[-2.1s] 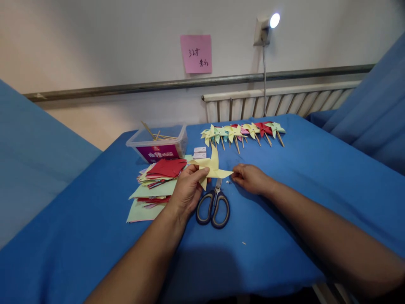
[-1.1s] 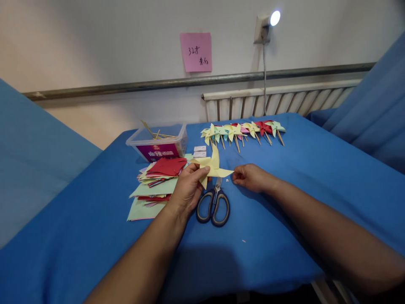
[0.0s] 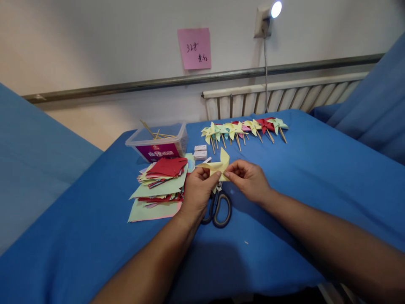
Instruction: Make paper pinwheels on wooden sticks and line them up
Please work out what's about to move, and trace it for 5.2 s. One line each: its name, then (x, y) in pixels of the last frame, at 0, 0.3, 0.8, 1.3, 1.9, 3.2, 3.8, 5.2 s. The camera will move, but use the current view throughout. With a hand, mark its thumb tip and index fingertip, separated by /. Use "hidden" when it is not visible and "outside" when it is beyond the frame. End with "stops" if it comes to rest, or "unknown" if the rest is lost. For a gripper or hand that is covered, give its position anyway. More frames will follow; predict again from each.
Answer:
right hand: (225, 174)/(227, 176) (225, 173)/(227, 175) (225, 174)/(228, 176) (226, 173)/(228, 175) (226, 173)/(228, 175) (226, 174)/(228, 175) (226, 173)/(227, 175) (224, 172)/(228, 159)

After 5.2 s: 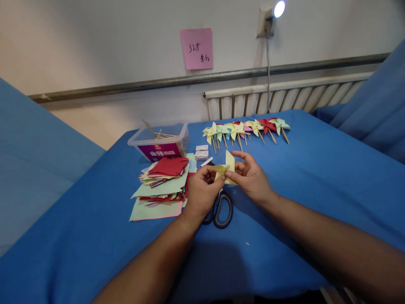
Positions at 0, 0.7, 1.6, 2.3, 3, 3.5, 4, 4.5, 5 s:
right hand: (225, 172)/(230, 159) (225, 173)/(223, 170) (224, 175)/(224, 173) (225, 174)/(225, 170) (232, 172)/(230, 160) (228, 176)/(226, 176) stops

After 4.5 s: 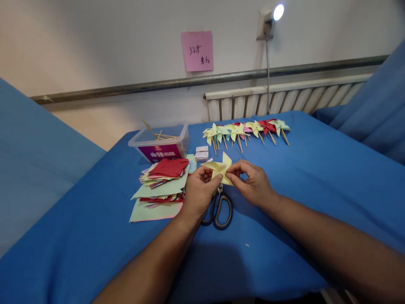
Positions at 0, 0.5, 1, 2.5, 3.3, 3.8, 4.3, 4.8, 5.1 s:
right hand: (230, 175)/(229, 176) (229, 175)/(229, 175) (227, 174)/(228, 175) (227, 175)/(229, 177) (224, 173)/(227, 161) (223, 175)/(224, 172) stops

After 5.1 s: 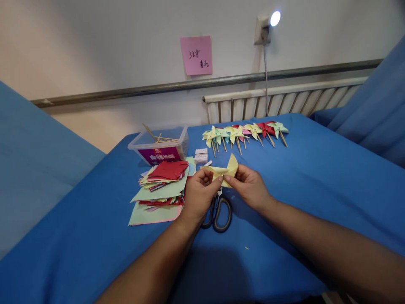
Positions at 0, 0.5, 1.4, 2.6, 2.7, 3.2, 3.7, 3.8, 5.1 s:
yellow paper pinwheel: (226, 173) (224, 172) (220, 168) (215, 170) (216, 171) (222, 174) (221, 177) (222, 177) hidden
left hand: (225, 177)/(218, 177) (225, 176)/(217, 177) (228, 181)/(224, 171) (217, 171)/(218, 172) (218, 172)/(220, 173) (224, 177)/(224, 174) (222, 179)/(224, 178) (222, 180)/(223, 181) (215, 178)/(216, 181)
right hand: (223, 177)/(223, 172) (223, 176)/(223, 173) (229, 174)/(227, 175) (227, 179)/(224, 170) (227, 175)/(229, 166) (223, 175)/(230, 178) (240, 161)/(238, 163) (246, 156)/(247, 156) unknown

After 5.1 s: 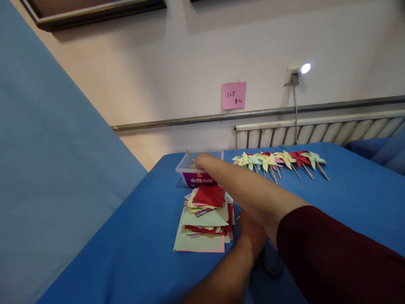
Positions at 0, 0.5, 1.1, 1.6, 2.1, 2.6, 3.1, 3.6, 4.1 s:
yellow paper pinwheel: hidden hidden (279, 227) (266, 199) (257, 188) (264, 192) (268, 193) stops
wooden stick: hidden hidden hidden (291, 187) (289, 215) (300, 244) (298, 238) (293, 234) (293, 233)

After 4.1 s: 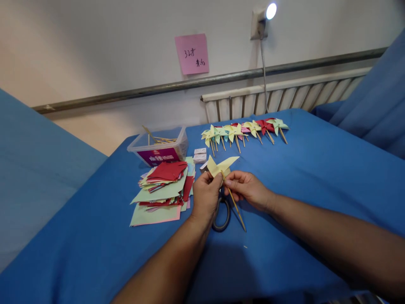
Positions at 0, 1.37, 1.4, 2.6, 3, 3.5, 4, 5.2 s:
wooden stick: (234, 201) (235, 204) (235, 204) (232, 206) (232, 207) (232, 206) (232, 206) (228, 207)

